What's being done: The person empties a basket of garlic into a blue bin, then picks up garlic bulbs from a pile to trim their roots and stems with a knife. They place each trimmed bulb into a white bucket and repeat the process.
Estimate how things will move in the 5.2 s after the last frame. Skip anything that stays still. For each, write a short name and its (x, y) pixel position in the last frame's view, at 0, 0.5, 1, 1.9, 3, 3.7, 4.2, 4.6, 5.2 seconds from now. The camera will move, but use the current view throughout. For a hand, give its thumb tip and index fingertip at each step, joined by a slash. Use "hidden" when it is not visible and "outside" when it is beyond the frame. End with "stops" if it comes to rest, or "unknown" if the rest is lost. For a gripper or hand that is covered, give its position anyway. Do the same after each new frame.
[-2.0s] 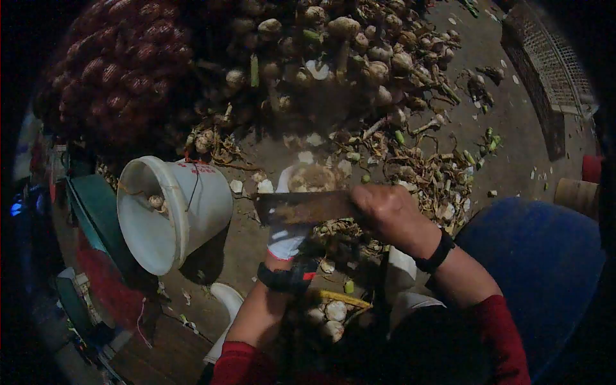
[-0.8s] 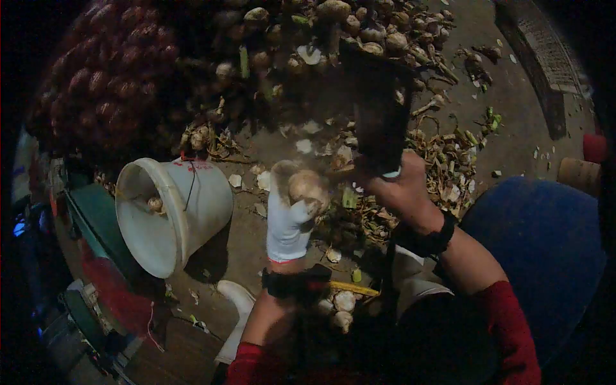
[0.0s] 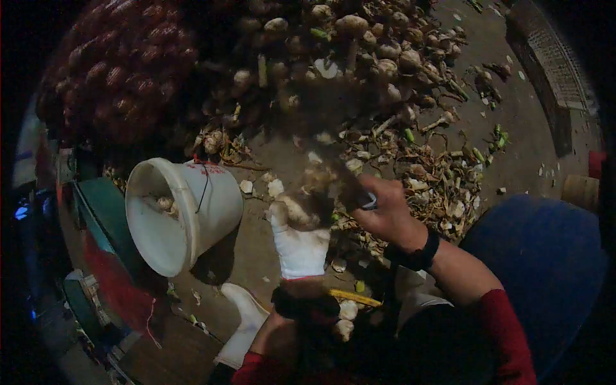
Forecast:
cleaver knife: (345, 175) (375, 148) (396, 138) (330, 213) (418, 154) (395, 158) (366, 229) (346, 271) (364, 270)
yellow plastic basket: (345, 318) (345, 318) (345, 318) (345, 318) (345, 318) (345, 318) (345, 318) (336, 318) (327, 311)
garlic bulb: (300, 211) (336, 290) hidden hidden hidden hidden hidden hidden hidden
garlic bulb: (278, 70) (278, 70) (273, 75) (344, 182) (331, 209) (357, 262) hidden hidden hidden
left hand: (271, 205)/(288, 192) (330, 271)/(332, 254) (287, 97)/(271, 85) (348, 205)/(337, 180) (323, 211)/(320, 189) (358, 265)/(351, 245) (281, 324)/(273, 313) (278, 321)/(277, 309) (279, 324)/(286, 315)
right hand: (353, 199)/(352, 182) (378, 186)/(382, 178) (391, 173)/(393, 171) (389, 217)/(378, 194) (406, 184)/(408, 171) (394, 192)/(396, 181) (327, 361)/(339, 334) (354, 297)/(363, 296) (371, 290)/(378, 283)

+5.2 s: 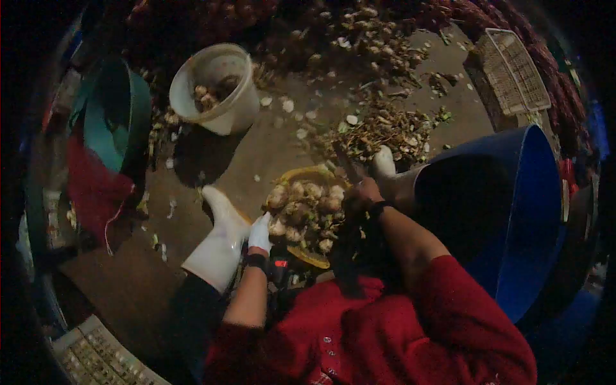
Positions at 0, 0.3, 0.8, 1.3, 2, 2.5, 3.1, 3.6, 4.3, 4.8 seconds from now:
cleaver knife: (346, 166) (333, 137) (476, 172) (567, 216) (587, 164) hidden hidden (492, 30) (389, 66) (377, 52)
yellow plastic basket: (308, 216) (288, 190) (444, 88) (534, 199) (572, 178) (333, 97) (246, 156) (318, 158) (330, 169) (330, 169)
garlic bulb: hidden hidden hidden hidden hidden hidden hidden hidden (334, 72) (363, 65)
left hand: (265, 212)/(270, 212) (238, 178)/(242, 178) (344, 6)/(360, 12) (566, 172)/(560, 161) (579, 212)/(580, 211) (264, 85)/(256, 79) (193, 174)/(189, 172) (270, 161)/(263, 157) (325, 92)/(321, 88) (364, 67)/(358, 62)
right hand: (352, 183)/(356, 182) (342, 164)/(347, 163) (487, 72)/(488, 73) (553, 222)/(552, 219) (574, 230)/(572, 230) (586, 116)/(581, 101) (569, 157)/(567, 149) (485, 65)/(490, 74) (390, 81)/(390, 80) (370, 63)/(370, 68)

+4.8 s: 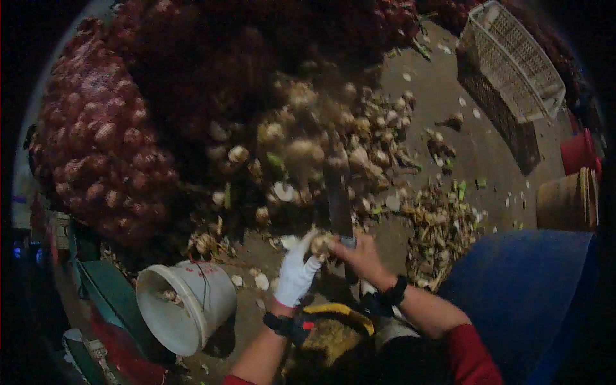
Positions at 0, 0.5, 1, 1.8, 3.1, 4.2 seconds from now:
cleaver knife: (338, 197) (311, 259) (326, 270) (353, 241) (323, 262) (354, 220)
garlic bulb: (321, 244) (322, 240) (319, 252) (347, 304) hidden hidden
left hand: (324, 252)/(314, 231) (331, 252)/(326, 233) (326, 266)/(318, 244) (338, 293)/(338, 270) (338, 262)/(323, 233) (284, 205)/(275, 187)
right hand: (331, 243)/(335, 236) (357, 266)/(358, 254) (362, 262)/(359, 253) (360, 263)/(360, 256) (367, 263)/(369, 253) (360, 254)/(364, 249)

